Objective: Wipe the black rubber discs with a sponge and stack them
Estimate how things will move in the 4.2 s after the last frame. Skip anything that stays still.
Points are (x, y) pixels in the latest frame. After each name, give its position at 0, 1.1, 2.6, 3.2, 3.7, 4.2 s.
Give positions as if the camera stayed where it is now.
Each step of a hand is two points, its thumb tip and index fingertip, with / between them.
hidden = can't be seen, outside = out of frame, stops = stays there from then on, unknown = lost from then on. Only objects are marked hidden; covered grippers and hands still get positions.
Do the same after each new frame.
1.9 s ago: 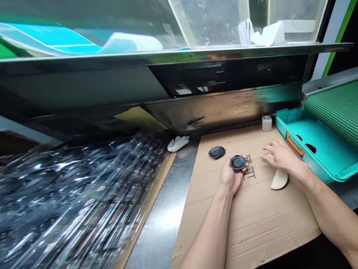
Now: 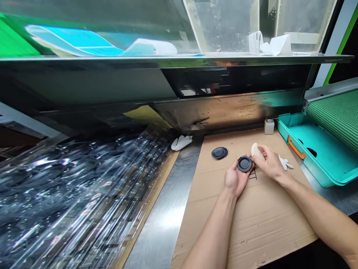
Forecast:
black rubber disc: (244, 164) (244, 164) (239, 171) (219, 153) (245, 214) outside
cream half-round sponge: (257, 152) (256, 161) (256, 161) (255, 163) (260, 165) (260, 165)
left hand: (237, 158)/(245, 153) (253, 167)/(233, 149) (246, 174)/(243, 158) (225, 157)/(222, 143) unknown
right hand: (255, 157)/(256, 147) (255, 164)/(252, 157) (256, 162)/(254, 157) (253, 165)/(252, 159) outside outside

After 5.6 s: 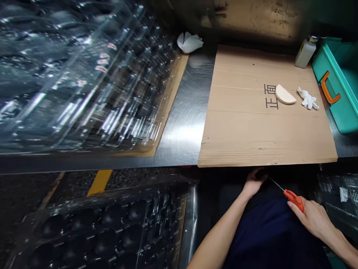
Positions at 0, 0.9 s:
left hand: (266, 174)/(264, 168) (270, 181)/(266, 171)
right hand: (291, 202)/(297, 210) (290, 198)/(293, 203)

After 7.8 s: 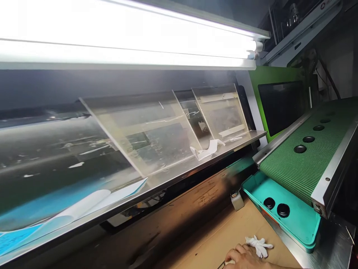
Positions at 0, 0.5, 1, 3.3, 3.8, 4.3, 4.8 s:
black rubber disc: (300, 149) (300, 149) (300, 149) (274, 162) outside outside outside
cream half-round sponge: (230, 262) (230, 262) hidden hidden (223, 258) (208, 268) (221, 258)
right hand: outside outside outside/(231, 266) outside outside/(220, 258) outside/(213, 265) (229, 262)/(225, 241)

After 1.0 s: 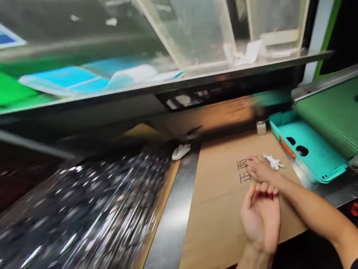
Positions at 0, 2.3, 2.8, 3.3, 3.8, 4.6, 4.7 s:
black rubber disc: (356, 98) (321, 107) (234, 166) (229, 167) (233, 165) (231, 167) (230, 166)
cream half-round sponge: hidden hidden (242, 163) (232, 163) (241, 162) (241, 167) (241, 171)
left hand: (255, 188)/(261, 194) (320, 102)/(306, 104) (229, 162)/(236, 159) (230, 161)/(237, 159) (230, 160)/(236, 158) (226, 163)/(234, 159) (224, 162)/(233, 159)
right hand: (247, 173)/(244, 169) (242, 178)/(243, 172) (241, 171)/(238, 162) (236, 169)/(233, 163) (244, 167)/(243, 154) (242, 166)/(242, 163) (243, 167)/(243, 166)

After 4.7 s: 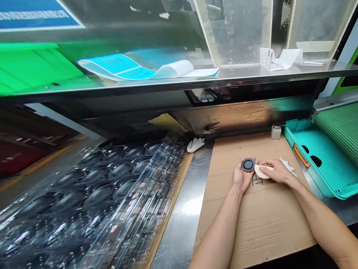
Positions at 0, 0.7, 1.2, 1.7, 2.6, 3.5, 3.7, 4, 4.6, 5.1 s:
black rubber disc: (248, 164) (265, 172) (264, 169) (261, 168) (257, 169) stops
cream half-round sponge: (262, 171) (280, 189) stops
small white cloth: (288, 166) (279, 124) (279, 124) (278, 123) (259, 162) (263, 163) (258, 163) hidden hidden hidden
left hand: (241, 159)/(250, 157) (261, 163)/(270, 165) (258, 160)/(267, 162) (255, 159)/(263, 159) (255, 161)/(260, 160) (254, 162)/(261, 161) stops
right hand: (261, 167)/(260, 166) (281, 126)/(280, 125) (281, 124)/(278, 123) (278, 123)/(277, 123) (261, 162)/(259, 162) (265, 165)/(262, 163) (261, 165)/(259, 163) (262, 171)/(259, 171) (262, 167)/(259, 168) (260, 170)/(259, 172)

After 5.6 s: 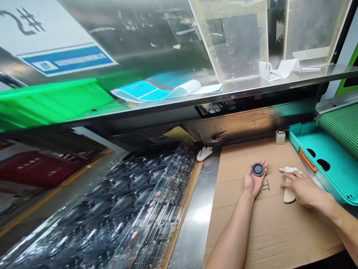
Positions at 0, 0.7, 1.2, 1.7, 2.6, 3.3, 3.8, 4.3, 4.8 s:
black rubber disc: (258, 169) (256, 170) (260, 167) (260, 168) (262, 169) (259, 171) (263, 171) (250, 170) (251, 170)
cream half-round sponge: (289, 194) (258, 165) (265, 160) (270, 164) (267, 163) (273, 161) (274, 162) (271, 165) (270, 176)
left hand: (252, 165)/(259, 162) (252, 165)/(261, 160) (254, 165)/(261, 160) (255, 164)/(262, 161) (257, 165)/(265, 162) (254, 166)/(262, 164) (259, 166)/(265, 164) (242, 166)/(256, 165) (242, 165)/(256, 166)
right hand: (297, 190)/(281, 187) (260, 173)/(259, 163) (261, 172)/(261, 164) (269, 171)/(270, 159) (263, 166)/(266, 165) (275, 160)/(275, 158) (273, 162)/(273, 158) (270, 164)/(270, 161) (286, 164)/(285, 165)

